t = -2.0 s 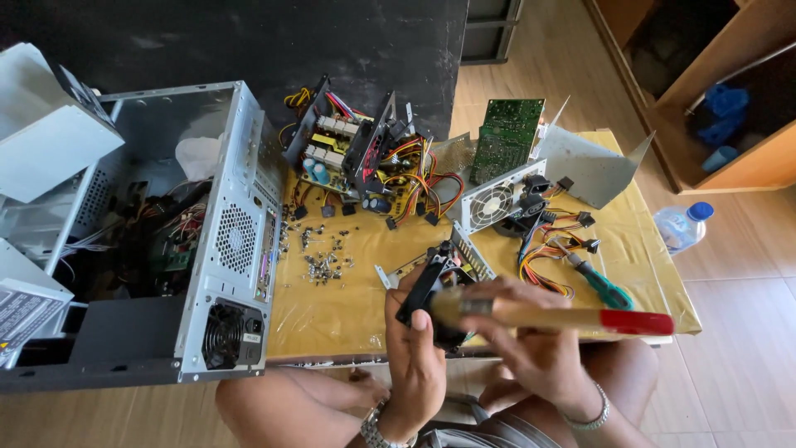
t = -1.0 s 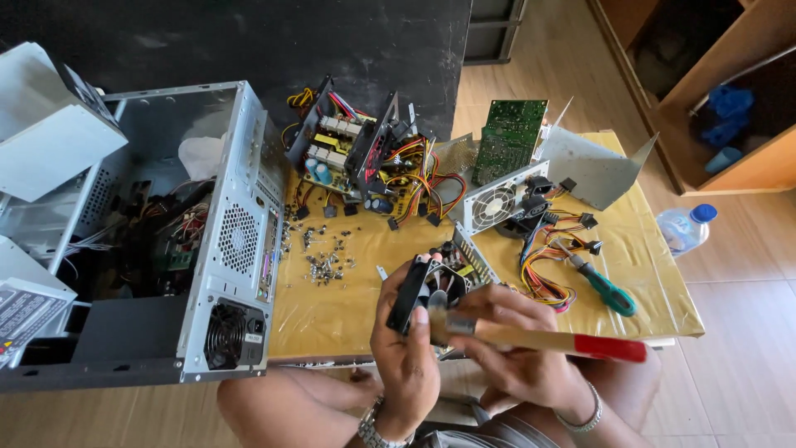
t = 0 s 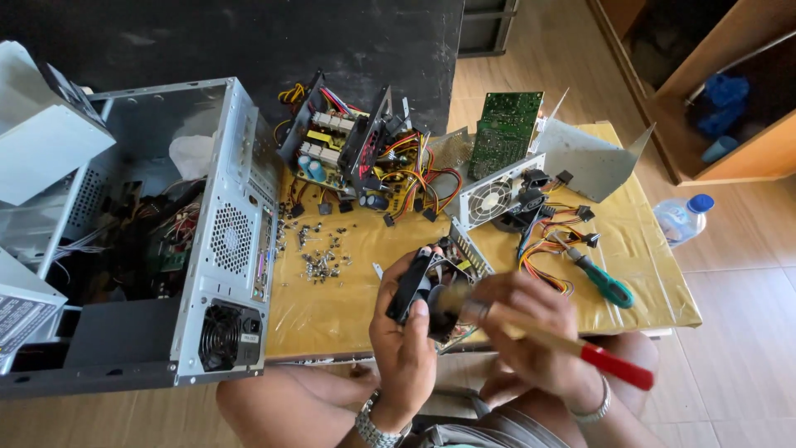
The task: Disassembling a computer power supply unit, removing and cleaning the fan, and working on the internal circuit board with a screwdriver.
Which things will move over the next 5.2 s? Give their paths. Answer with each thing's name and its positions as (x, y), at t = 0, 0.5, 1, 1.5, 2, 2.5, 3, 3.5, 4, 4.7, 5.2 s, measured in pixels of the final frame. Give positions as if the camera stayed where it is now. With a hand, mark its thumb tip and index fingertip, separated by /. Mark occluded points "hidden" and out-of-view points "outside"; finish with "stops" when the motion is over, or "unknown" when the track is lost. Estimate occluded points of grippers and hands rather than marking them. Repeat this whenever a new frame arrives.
paintbrush with red-tipped wooden handle: (537, 333) (525, 371) (540, 322) (558, 320) (563, 330) (539, 384) (561, 372) (572, 363) (567, 350) (563, 306) (582, 351)
black cooling fan: (423, 291) (426, 286) (417, 281) (425, 288) (442, 278) (450, 289) (447, 286) (461, 302) (451, 298) (457, 271) (464, 290)
left hand: (422, 296)/(420, 256) (411, 291)/(413, 250) (392, 275)/(414, 246) (402, 286)/(428, 248) (405, 288)/(417, 258) (449, 304)/(440, 252) (455, 309)/(451, 261) (485, 330)/(443, 248) (458, 316)/(453, 253) (482, 320)/(479, 249) (485, 321)/(449, 246)
right hand: (476, 309)/(475, 307) (481, 345)/(461, 332) (473, 318)/(479, 307) (490, 314)/(476, 311) (490, 320)/(491, 307) (477, 348)/(487, 324) (482, 344)/(491, 321) (490, 326)/(500, 316) (489, 328)/(489, 314) (496, 310)/(488, 298) (508, 322)/(505, 306)

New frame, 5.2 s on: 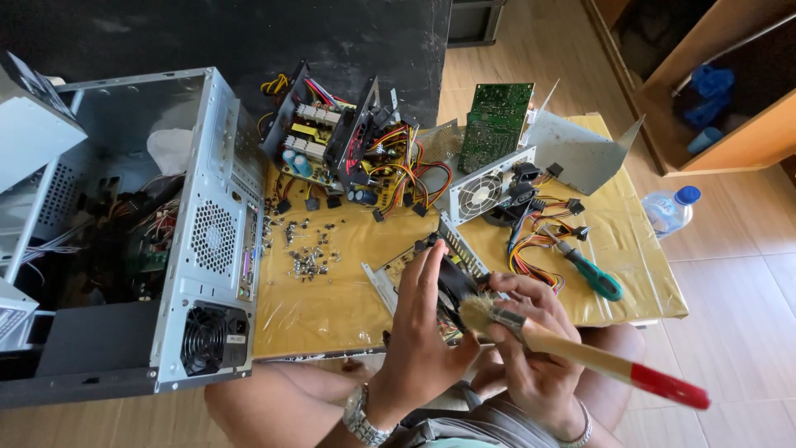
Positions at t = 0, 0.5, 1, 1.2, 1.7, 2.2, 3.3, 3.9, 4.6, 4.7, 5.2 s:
paintbrush with red-tipped wooden handle: (576, 351) (559, 281) (548, 311) (520, 320) (513, 339) (517, 340) (513, 351) (627, 263) (619, 235) stops
black cooling fan: (455, 291) (464, 319) (425, 292) (415, 295) (417, 297) (417, 302) (424, 308) (396, 301) (405, 279) (404, 276) (440, 295)
left hand: (477, 322)/(439, 247) (459, 321)/(445, 263) (448, 311)/(413, 241) (425, 332)/(410, 246) (424, 339)/(407, 248) (420, 348)/(412, 256) (433, 352)/(416, 259) (420, 332)/(365, 253) (435, 307)/(378, 233) (432, 296)/(379, 231) (465, 335)/(436, 247)
right hand: (501, 324)/(498, 307) (481, 287)/(480, 278) (477, 308)/(472, 289) (451, 320)/(452, 302) (439, 328)/(438, 311) (448, 328)/(444, 315) (436, 344)/(431, 322) (574, 281)/(589, 267) (622, 245)/(631, 236) (627, 248)/(647, 233) (516, 361)/(536, 314)

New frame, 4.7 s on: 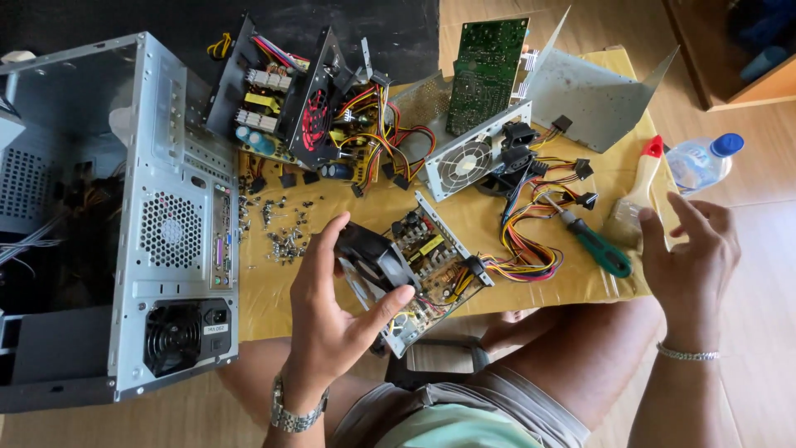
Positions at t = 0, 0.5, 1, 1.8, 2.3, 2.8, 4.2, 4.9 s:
black cooling fan: (376, 265) (407, 292) (560, 255) (516, 214) stops
green-handled screwdriver: (591, 240) (591, 240) (591, 240) (591, 240) (631, 261) (598, 325) (346, 288) (351, 297)
power supply circuit board in metal tray: (425, 264) (425, 264) (415, 270) (391, 253) (398, 250) stops
left hand: (403, 289)/(343, 218) (432, 340)/(400, 238) (394, 355)/(378, 308) (384, 332)/(356, 292) (384, 348)/(381, 265) (417, 350)/(378, 268) (424, 312)/(377, 277) (426, 314)/(376, 277)
right hand: (646, 212)/(671, 193) (503, 351)/(526, 301) (558, 280)/(580, 265) (598, 269)/(620, 247) (686, 292)/(709, 273) (665, 329)/(673, 313) (427, 326)/(428, 294) (407, 318)/(438, 293)

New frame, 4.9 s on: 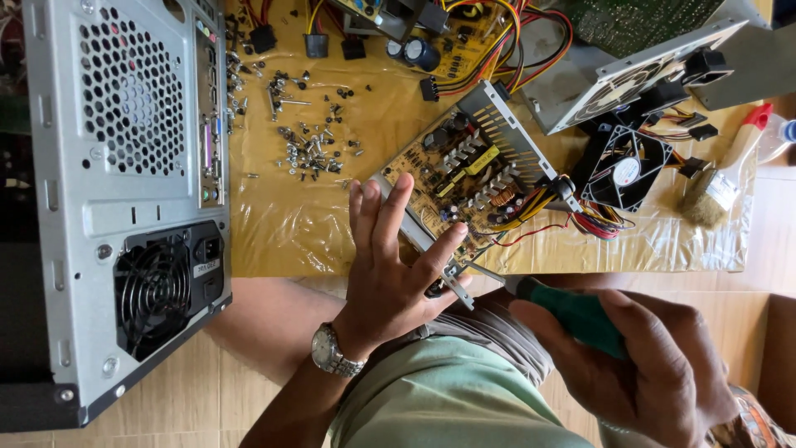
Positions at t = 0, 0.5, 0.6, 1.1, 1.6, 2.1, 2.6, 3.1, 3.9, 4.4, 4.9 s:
green-handled screwdriver: (562, 307) (587, 317) (591, 319) (611, 339) (631, 327) (625, 335) (610, 334) (620, 328) (616, 350) (630, 342) (616, 332)
left hand: (483, 268)/(461, 228) (492, 321)/(467, 224) (496, 327)/(475, 238) (546, 320)/(562, 263) (560, 320)/(567, 268) (563, 318)/(572, 267) (557, 323)/(559, 288) (554, 319)/(559, 292) (546, 324)/(559, 290) (564, 336)/(558, 285) (545, 320)/(559, 272)
right hand: (522, 297)/(608, 285) (587, 340)/(592, 271) (607, 325)/(591, 277) (582, 344)/(594, 295) (615, 342)/(606, 293) (611, 360)/(594, 295) (567, 375)/(575, 324) (573, 379)/(584, 338) (576, 361)/(610, 318) (591, 346)/(623, 304) (592, 346)/(617, 301)

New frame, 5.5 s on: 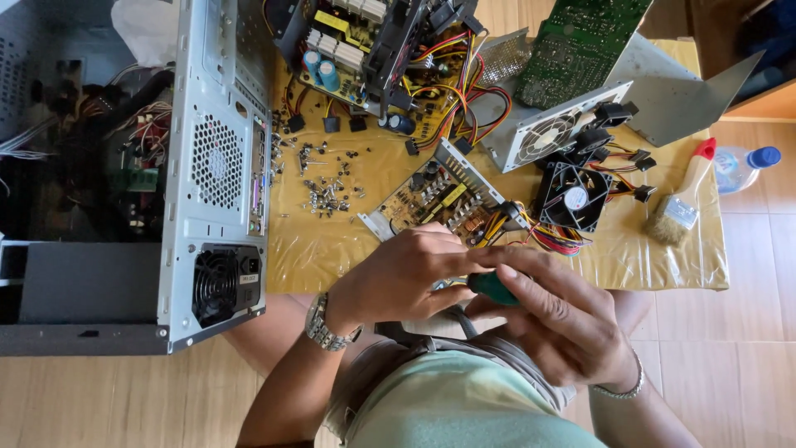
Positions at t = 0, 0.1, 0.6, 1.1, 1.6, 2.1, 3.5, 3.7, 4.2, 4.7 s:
green-handled screwdriver: (488, 286) (490, 286) (494, 273) (502, 265) (499, 259) (527, 265) (578, 223) (574, 220) (573, 222) (572, 207)
left hand: (472, 295)/(492, 267) (467, 313)/(481, 269) (457, 300)/(452, 270) (478, 266)/(501, 247) (497, 278)/(504, 246) (506, 289)/(513, 254) (501, 287)/(514, 238) (502, 285)/(514, 239) (496, 270)/(510, 241) (497, 273)/(504, 249)
right hand: (503, 330)/(505, 270) (500, 311)/(506, 265) (510, 296)/(508, 259) (525, 298)/(520, 268) (515, 299)/(521, 251) (556, 283)/(560, 247) (572, 232)/(629, 214) (567, 230)/(619, 208) (537, 229)/(627, 224) (550, 207)/(606, 197)

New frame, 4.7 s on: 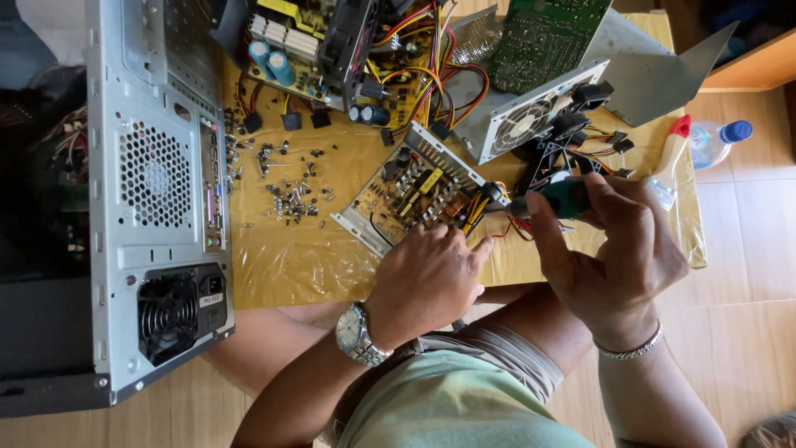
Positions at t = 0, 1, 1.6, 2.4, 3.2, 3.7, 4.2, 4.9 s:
green-handled screwdriver: (553, 202) (521, 214) (529, 210) (530, 204) (529, 203) (530, 200) (544, 202) (549, 211)
left hand: (478, 270)/(484, 244) (487, 261)/(466, 259) (476, 252)/(455, 261) (473, 252)/(456, 258) (471, 255)/(460, 253) (464, 252)/(457, 257) (494, 225)/(473, 244) (546, 227)/(551, 194)
right hand: (530, 202)/(588, 189) (527, 222)/(542, 178) (537, 210)/(558, 171) (553, 205)/(558, 170) (548, 212)/(556, 162) (535, 209)/(559, 162) (550, 218)/(561, 171) (557, 229)/(564, 180)

